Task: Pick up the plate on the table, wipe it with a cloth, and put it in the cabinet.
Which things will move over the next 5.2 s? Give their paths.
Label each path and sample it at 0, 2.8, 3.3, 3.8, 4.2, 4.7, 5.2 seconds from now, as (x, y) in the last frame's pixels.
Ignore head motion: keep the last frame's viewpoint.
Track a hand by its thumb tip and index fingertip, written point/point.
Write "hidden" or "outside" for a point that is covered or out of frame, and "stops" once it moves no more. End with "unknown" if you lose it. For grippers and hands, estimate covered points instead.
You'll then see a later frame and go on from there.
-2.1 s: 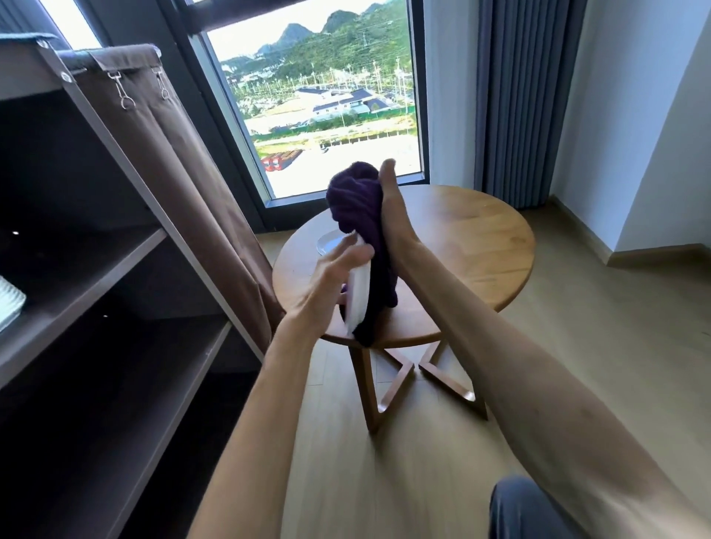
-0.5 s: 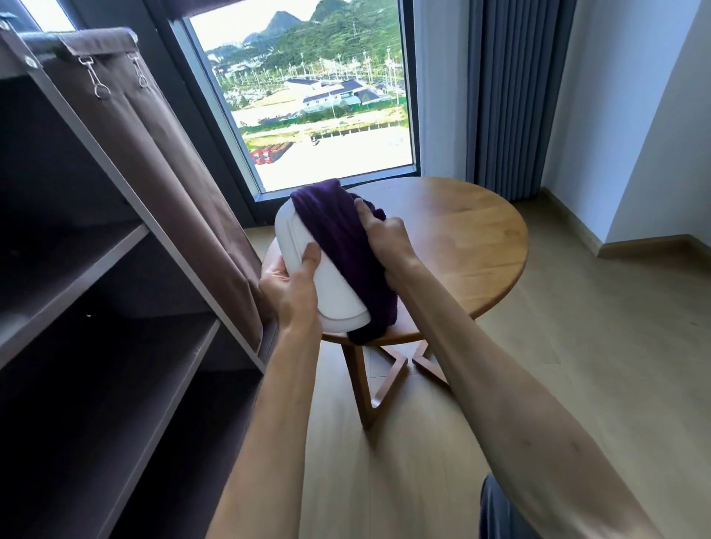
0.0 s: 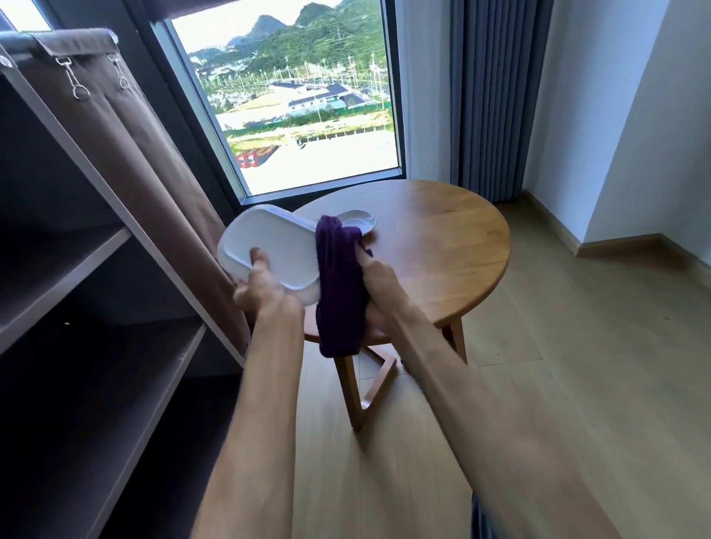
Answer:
white oval plate: (280, 253) (304, 287) (296, 267) (254, 241) (208, 237) (170, 269) (13, 288)
purple cloth: (340, 283) (337, 243) (381, 292) (374, 302) (398, 292) stops
left hand: (267, 243)/(263, 261) (300, 253)/(321, 236) (314, 263)/(314, 239) (257, 229)/(208, 219) (209, 205)/(136, 211) (120, 292)/(54, 279) outside
right hand: (343, 239)/(329, 255) (302, 193)/(305, 186) (338, 251)/(340, 243) (376, 235)/(382, 225) (262, 276)/(259, 274) (244, 247)/(243, 247) (112, 236)/(119, 242)

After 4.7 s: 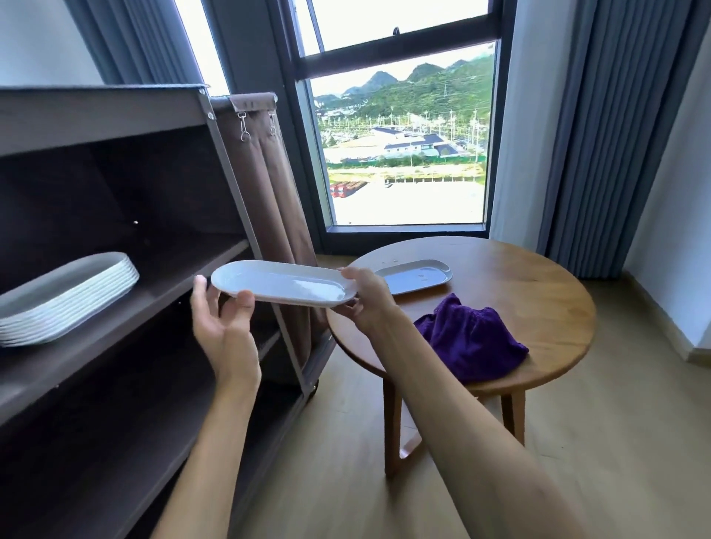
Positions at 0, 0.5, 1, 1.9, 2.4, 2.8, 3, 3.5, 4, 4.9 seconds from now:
white oval plate: (284, 283) (188, 275) (63, 259) (46, 277) (46, 280) (46, 280) (46, 280) hidden hidden hidden
white oval plate: (411, 277) (411, 277) (411, 277) (411, 277) (411, 277) (411, 277) (411, 277) (411, 277) (400, 295) hidden
purple cloth: (471, 341) (471, 341) (471, 341) (471, 341) (471, 341) (471, 341) (471, 341) (471, 341) (462, 341) (385, 316)
left hand: (248, 293)/(207, 273) (172, 294)/(130, 282) (43, 276)/outside (34, 289)/outside (121, 269)/(102, 267) (303, 282)/(309, 281) (348, 295)/(352, 297) (377, 279)/(369, 282) (369, 285)/(378, 282) (357, 265)/(386, 266)
right hand: (337, 276)/(336, 276) (249, 250)/(251, 254) (117, 234)/(144, 230) (86, 251)/(109, 249) (157, 251)/(149, 252) (356, 282)/(369, 277) (412, 313)/(437, 304) (415, 309)/(439, 302) (454, 288)/(476, 284) (364, 281)/(362, 264)

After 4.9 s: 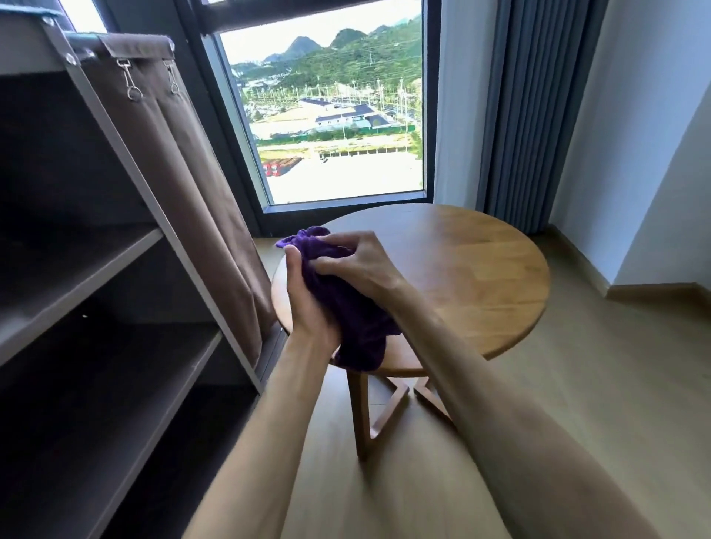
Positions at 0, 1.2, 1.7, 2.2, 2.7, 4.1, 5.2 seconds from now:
white oval plate: hidden (314, 268) (339, 304) (308, 249) (334, 266) (359, 310) (366, 277)
purple cloth: (344, 300) (354, 336) (375, 314) (341, 316) (416, 312) (407, 279) (426, 275)
left hand: (305, 245)/(340, 242) (298, 270)/(337, 266) (330, 299)/(351, 281) (279, 255)/(322, 253) (301, 290)/(312, 263) (375, 285)/(362, 283) (358, 275)/(343, 273)
right hand: (316, 263)/(311, 243) (318, 301)/(316, 289) (370, 274)/(369, 266) (314, 285)/(297, 269) (436, 261)/(439, 264) (413, 221)/(411, 243) (415, 214)/(400, 235)

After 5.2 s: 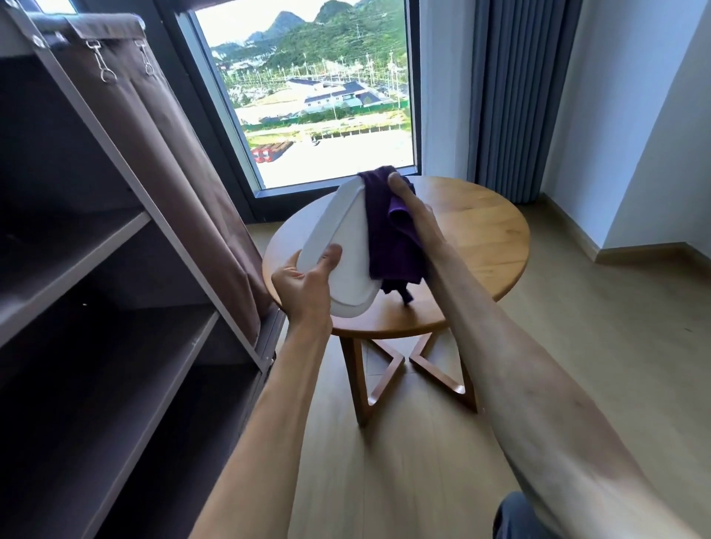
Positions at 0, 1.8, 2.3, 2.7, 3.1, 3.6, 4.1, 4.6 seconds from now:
white oval plate: (347, 244) (338, 249) (337, 246) (337, 245) (337, 243) (322, 253) (303, 243) (355, 240)
purple cloth: (393, 231) (372, 245) (378, 239) (384, 233) (390, 226) (402, 244) (395, 263) (393, 294)
left hand: (336, 241)/(322, 240) (303, 237)/(305, 229) unknown
right hand: (389, 179)/(379, 203) (374, 206)/(384, 199) unknown

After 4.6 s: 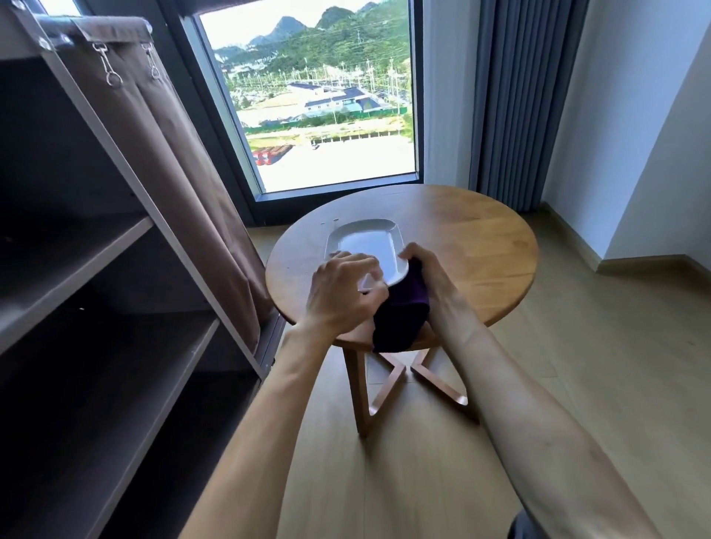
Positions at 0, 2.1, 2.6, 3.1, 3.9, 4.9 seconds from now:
white oval plate: (364, 251) hidden hidden (364, 308) (316, 226) (227, 247)
purple cloth: (402, 307) (347, 262) (369, 304) (349, 241) (351, 285) (394, 277)
right hand: (393, 255)/(376, 260) (333, 209)/(338, 211) (347, 260)/(350, 266) (333, 194)/(342, 197) (326, 226)/(330, 231) (277, 261)/(289, 246)

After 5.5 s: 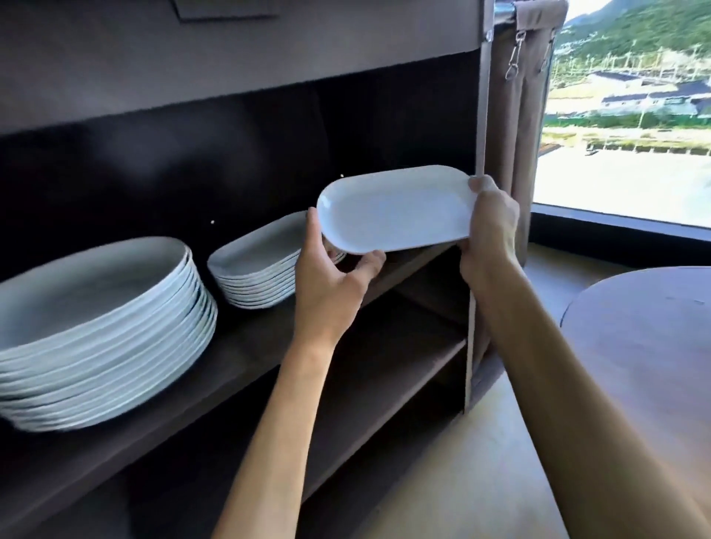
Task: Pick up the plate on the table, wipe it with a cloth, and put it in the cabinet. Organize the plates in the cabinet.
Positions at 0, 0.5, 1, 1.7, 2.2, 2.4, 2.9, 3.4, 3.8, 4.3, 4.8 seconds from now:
white oval plate: (398, 209) (285, 223) (271, 236) (277, 237) stops
stack of round white plates: (98, 331) (98, 331) (98, 331) (90, 324) (74, 316) (73, 313) (61, 294) (49, 278) (44, 274) (35, 270) (61, 277)
left hand: (383, 254)/(344, 213) (292, 245)/(235, 242) (275, 255)/(246, 259) (173, 340)/outside (144, 336)/outside (132, 337)/outside (116, 304)/outside (109, 291)/outside (102, 285)/outside (84, 284)/outside (296, 282)/(243, 227)
right hand: (469, 180)/(462, 187) (325, 184)/(330, 198) (313, 200)/(315, 216) (153, 252)/(148, 224) (151, 252)/(164, 232) (147, 250)/(166, 232) (129, 248)/(151, 230) (114, 241)/(132, 225) (113, 241)/(129, 225) (117, 243)/(131, 234) (272, 202)/(286, 196)

